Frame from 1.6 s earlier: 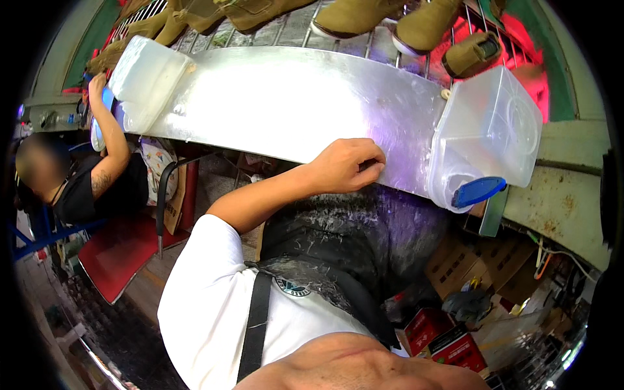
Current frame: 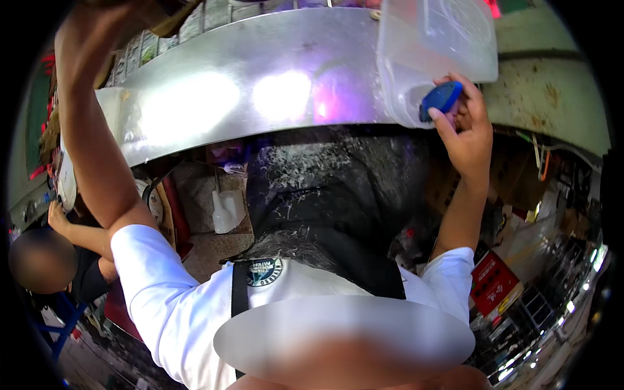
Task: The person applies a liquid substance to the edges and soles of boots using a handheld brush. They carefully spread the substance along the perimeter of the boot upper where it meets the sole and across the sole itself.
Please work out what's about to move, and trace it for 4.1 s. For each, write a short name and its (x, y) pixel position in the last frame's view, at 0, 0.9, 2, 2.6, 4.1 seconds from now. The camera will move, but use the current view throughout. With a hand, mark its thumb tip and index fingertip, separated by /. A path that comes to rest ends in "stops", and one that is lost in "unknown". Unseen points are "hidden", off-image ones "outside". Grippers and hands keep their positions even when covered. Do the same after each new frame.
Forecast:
blue-green handled brush: (441, 100) (441, 123) (413, 156) (329, 215) (364, 94)
tan suede ankle boot: (168, 16) (206, 69) (275, 137) (274, 133) (274, 127)
right hand: (434, 109)/(450, 75) (436, 121)/(443, 109) (428, 152)/(416, 141) (335, 230)/(325, 201) (353, 101)/(354, 80)

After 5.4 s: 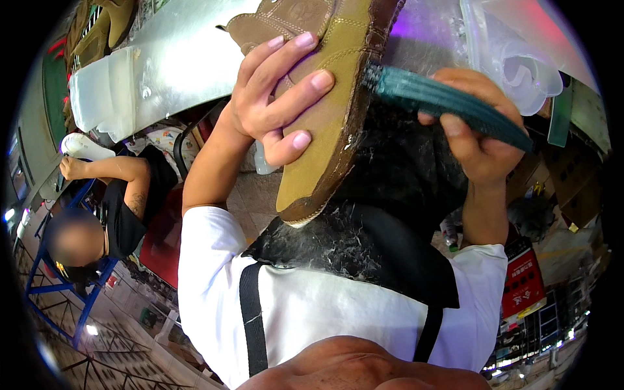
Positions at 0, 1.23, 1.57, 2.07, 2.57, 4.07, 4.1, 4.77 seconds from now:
blue-green handled brush: (447, 104) (465, 266) (497, 294) (541, 340) (584, 309) (535, 71) (555, 69) (534, 42)
tan suede ankle boot: (327, 93) (371, 131) (404, 120) (473, 102) (536, 56) outside outside outside
left hand: (309, 125)/(320, 109) (364, 91)/(391, 95) (381, 76)/(424, 67) (422, 71)/(489, 13) unknown
right hand: (442, 114)/(446, 101) (452, 275)/(477, 242) (482, 307)/(508, 271) (524, 344)/(567, 315) unknown

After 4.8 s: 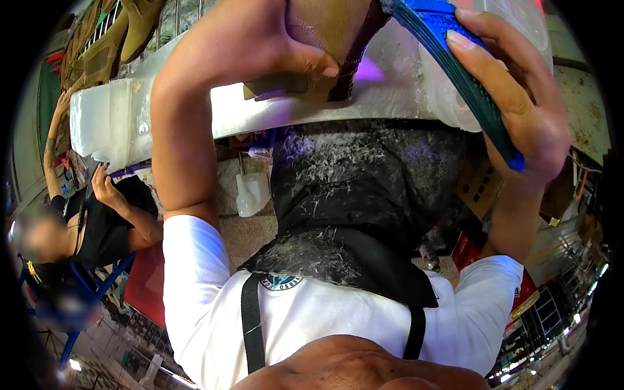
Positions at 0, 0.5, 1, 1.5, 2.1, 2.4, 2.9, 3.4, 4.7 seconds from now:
blue-green handled brush: (460, 73) (408, 98) (488, 119) (493, 126) (473, 151) (495, 195) (497, 176) (450, 235) (464, 234)
tan suede ankle boot: (322, 47) (318, 48) (301, 34) (283, 54) (358, 145) (355, 154) (349, 156) (341, 149) (342, 152)
left hand: (333, 71)/outside (325, 64)/outside (320, 97)/outside (290, 95)/outside (338, 145)/(323, 31) (338, 157)/(331, 31) (333, 172)/(328, 40) (349, 152)/(328, 29) (372, 106)/(346, 21)
right hand: (469, 84)/(457, 49) (417, 110)/(401, 82) (487, 115)/(492, 106) (508, 129)/(501, 123) (473, 183)/(476, 136) (480, 232)/(492, 189) (485, 194)/(504, 158) (445, 240)/(456, 202) (459, 244)/(466, 204)

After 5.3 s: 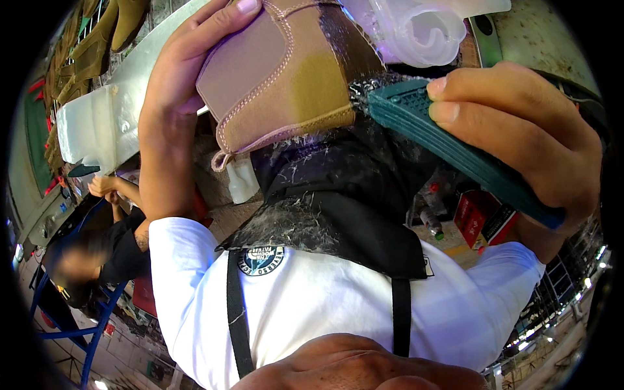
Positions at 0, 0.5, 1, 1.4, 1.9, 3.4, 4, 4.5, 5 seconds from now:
blue-green handled brush: (458, 151) (539, 140) (570, 145) (543, 140) (515, 128) (490, 201) (466, 78) outside (537, 11)
tan suede ankle boot: (293, 78) (276, 56) (247, 78) (263, 124) (264, 150) (290, 100) (301, 97) (322, 92) (316, 79)
left hand: (244, 4)/outside (203, 4)/outside (207, 101)/(270, 103) (271, 161)/(318, 172) (244, 130)/(312, 126) (211, 35)/(248, 6) (271, 79)/outside (292, 137)/outside (288, 121)/outside
right hand: (451, 154)/(446, 105) (527, 177)/(525, 83) (564, 193)/(556, 123) (551, 196)/(534, 141) (549, 149)/(524, 101) (489, 217)/(492, 167) (477, 99)/(456, 54) (511, 27)/outside unknown

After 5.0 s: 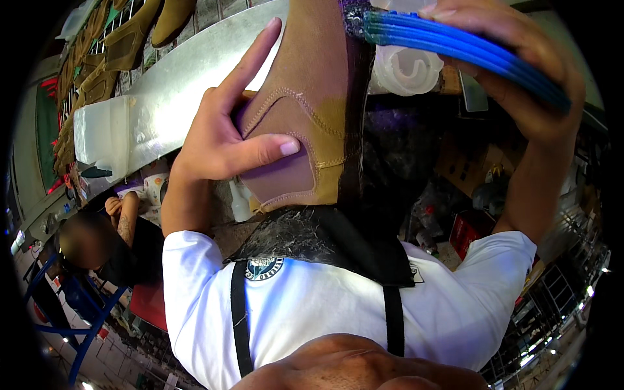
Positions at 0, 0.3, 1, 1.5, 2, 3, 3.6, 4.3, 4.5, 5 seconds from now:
blue-green handled brush: (458, 47) (443, 84) (489, 87) (471, 88) (473, 97) (483, 0) outside outside outside (482, 1)
tan suede ankle boot: (314, 112) (306, 112) (175, 80) (208, 6) hidden hidden hidden hidden hidden hidden
left hand: (292, 143)/(270, 29) (288, 140)/(263, 26) (161, 124)/(154, 52) outside outside (290, 33)/(284, 33) (302, 34)/(301, 34) (296, 31)/(292, 27) stops
right hand: (458, 79)/(459, 16) (454, 99)/(435, 52) (484, 98)/(482, 70) (470, 98)/(469, 74) (471, 108)/(473, 84) unknown

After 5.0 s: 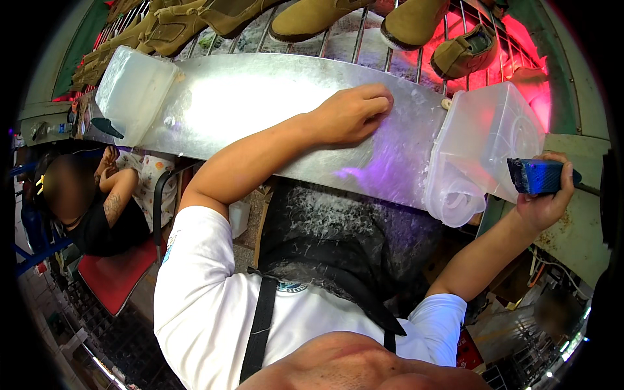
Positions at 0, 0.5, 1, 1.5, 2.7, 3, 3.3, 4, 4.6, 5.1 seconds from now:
blue-green handled brush: (541, 176) (540, 178) (539, 175) (537, 169) (497, 228) (483, 227) (482, 227) (473, 215) (467, 219) (389, 203)
tan suede ankle boot: (174, 29) (174, 29) (174, 29) (192, 26) (358, 153) (356, 144) (339, 83) (326, 90) (323, 141) (316, 194)
left hand: (380, 119)/(383, 113) (379, 120)/(374, 116) (376, 108)/(372, 99) outside/(184, 1) (328, 90)/(324, 57) (327, 176)/(397, 181) (326, 116)/(366, 46) (328, 131)/(348, 62) (356, 185)/(391, 109) (317, 203)/(299, 217)
right hand: (573, 168)/(550, 154) (570, 170)/(549, 157) (569, 170)/(550, 156) (566, 163)/(546, 151) (520, 227)/(508, 211) (500, 224)/(490, 214) (497, 224)/(488, 214) (469, 215)/(476, 205) (478, 217)/(475, 208) (418, 214)/(394, 197)

